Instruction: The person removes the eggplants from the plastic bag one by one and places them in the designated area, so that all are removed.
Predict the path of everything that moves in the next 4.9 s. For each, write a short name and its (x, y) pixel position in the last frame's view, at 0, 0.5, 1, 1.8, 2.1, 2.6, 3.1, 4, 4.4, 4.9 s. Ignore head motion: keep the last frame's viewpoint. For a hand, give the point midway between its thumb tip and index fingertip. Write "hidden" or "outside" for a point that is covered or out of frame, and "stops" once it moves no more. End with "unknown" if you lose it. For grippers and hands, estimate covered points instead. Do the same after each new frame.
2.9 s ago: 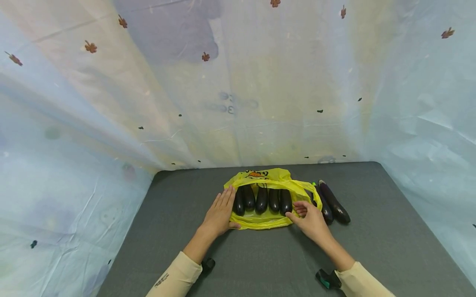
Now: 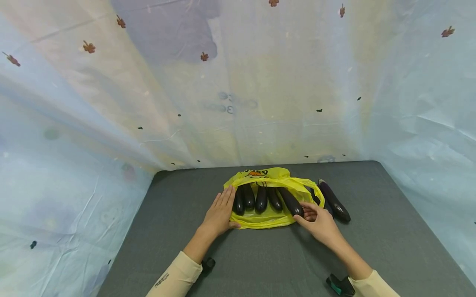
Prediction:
dark purple eggplant with green stem: (291, 201) (293, 204) (298, 207) (311, 198) (317, 195) (327, 191) (337, 190) (346, 194) (345, 196) (343, 198)
right hand: (294, 211) (299, 215) (305, 217) (321, 211) (326, 209) (335, 203) (345, 202) (352, 206) stops

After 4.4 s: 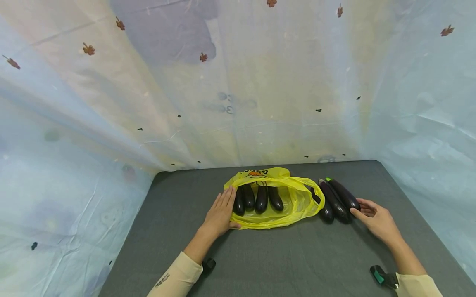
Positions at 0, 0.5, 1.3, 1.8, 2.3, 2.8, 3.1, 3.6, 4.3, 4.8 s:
right hand: (352, 206) (351, 208) (350, 209) (351, 206) (340, 204) (324, 205) (315, 206) (303, 208) (289, 208) (283, 209)

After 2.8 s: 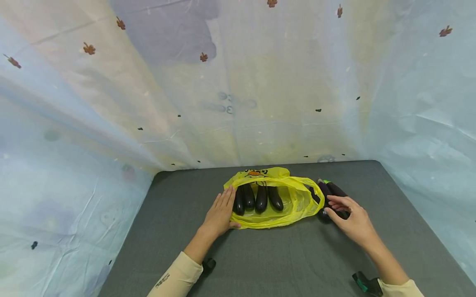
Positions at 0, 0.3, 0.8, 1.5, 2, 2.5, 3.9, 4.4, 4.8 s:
right hand: (324, 205) (315, 206) (303, 208) (289, 208) (283, 209) (278, 207) (275, 205) (278, 207) (281, 209)

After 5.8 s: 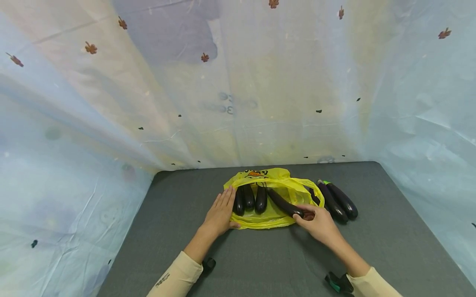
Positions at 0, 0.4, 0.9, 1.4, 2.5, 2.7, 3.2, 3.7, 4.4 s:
long curved purple eggplant: (286, 205) (292, 209) (298, 211) (302, 205) (324, 193) (329, 191) (341, 193) (350, 191) (357, 192)
right hand: (292, 212) (298, 214) (307, 215) (315, 211) (336, 201) (340, 200) (352, 201) (361, 200) (368, 202)

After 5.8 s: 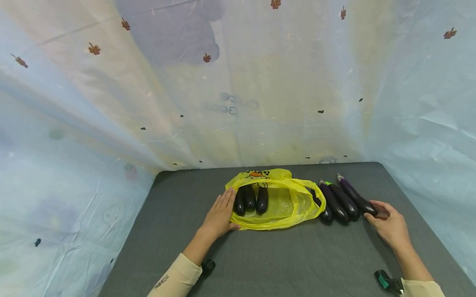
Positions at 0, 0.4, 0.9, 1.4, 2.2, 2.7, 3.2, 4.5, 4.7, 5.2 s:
right hand: (367, 210) (367, 209) (367, 208) (365, 210) (366, 210) (360, 207) (337, 206) (270, 211) (266, 211) (261, 209)

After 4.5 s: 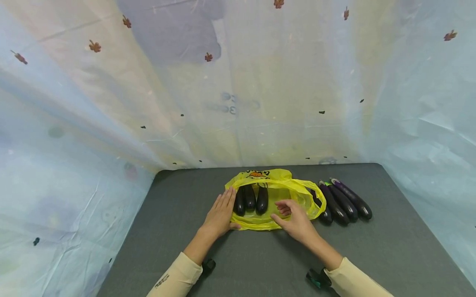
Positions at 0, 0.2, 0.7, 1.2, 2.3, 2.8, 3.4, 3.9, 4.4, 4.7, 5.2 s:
plump purple eggplant with green stem: (263, 200) (263, 200) (263, 200) (263, 200) (262, 198) (265, 199) (273, 203) (284, 204) (295, 201) (304, 198) (319, 192)
right hand: (270, 211) (267, 211) (261, 209) (259, 210) (262, 207) (268, 208) (280, 212) (293, 212) (305, 211) (314, 208) (329, 204)

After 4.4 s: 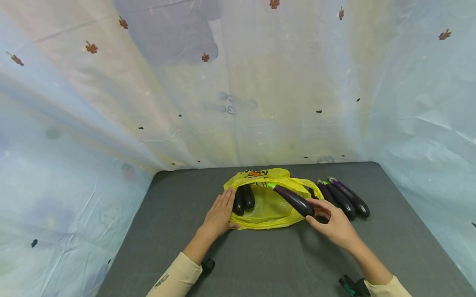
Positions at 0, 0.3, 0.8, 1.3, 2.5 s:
plump purple eggplant with green stem: (293, 200) (302, 197) (317, 190) (331, 187) (359, 186)
right hand: (303, 209) (312, 206) (327, 203) (340, 199) (369, 196)

